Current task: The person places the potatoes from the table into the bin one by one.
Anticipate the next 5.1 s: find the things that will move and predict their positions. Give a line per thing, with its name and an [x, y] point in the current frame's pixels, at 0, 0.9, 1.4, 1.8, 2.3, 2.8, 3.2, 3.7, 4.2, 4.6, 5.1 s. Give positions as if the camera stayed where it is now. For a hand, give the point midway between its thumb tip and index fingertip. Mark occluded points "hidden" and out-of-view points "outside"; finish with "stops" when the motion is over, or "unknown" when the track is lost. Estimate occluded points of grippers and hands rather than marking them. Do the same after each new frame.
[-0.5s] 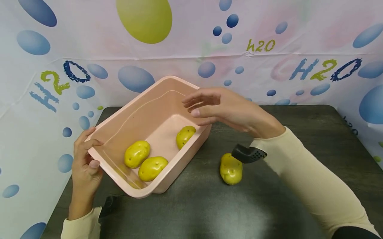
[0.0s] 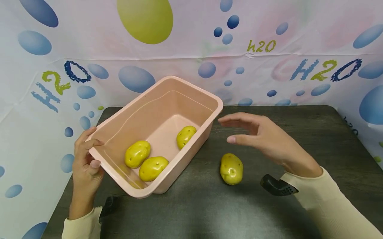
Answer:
yellow potato: [232, 169] [232, 169] [230, 168] [230, 168] [232, 168] [240, 169] [242, 166] [238, 160] [225, 139] [199, 121] [166, 106]
right hand: [222, 129] [230, 160] [223, 161] [220, 164] [222, 169] [229, 170] [231, 168] [229, 161] [217, 138] [193, 119] [155, 103]

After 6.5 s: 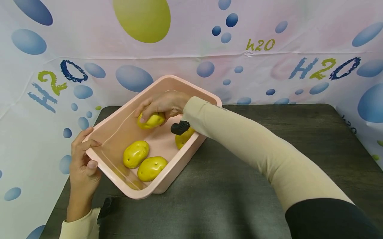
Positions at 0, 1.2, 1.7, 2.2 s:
yellow potato: [151, 118] [169, 134] stops
right hand: [137, 119] [152, 106] [169, 101] [214, 102]

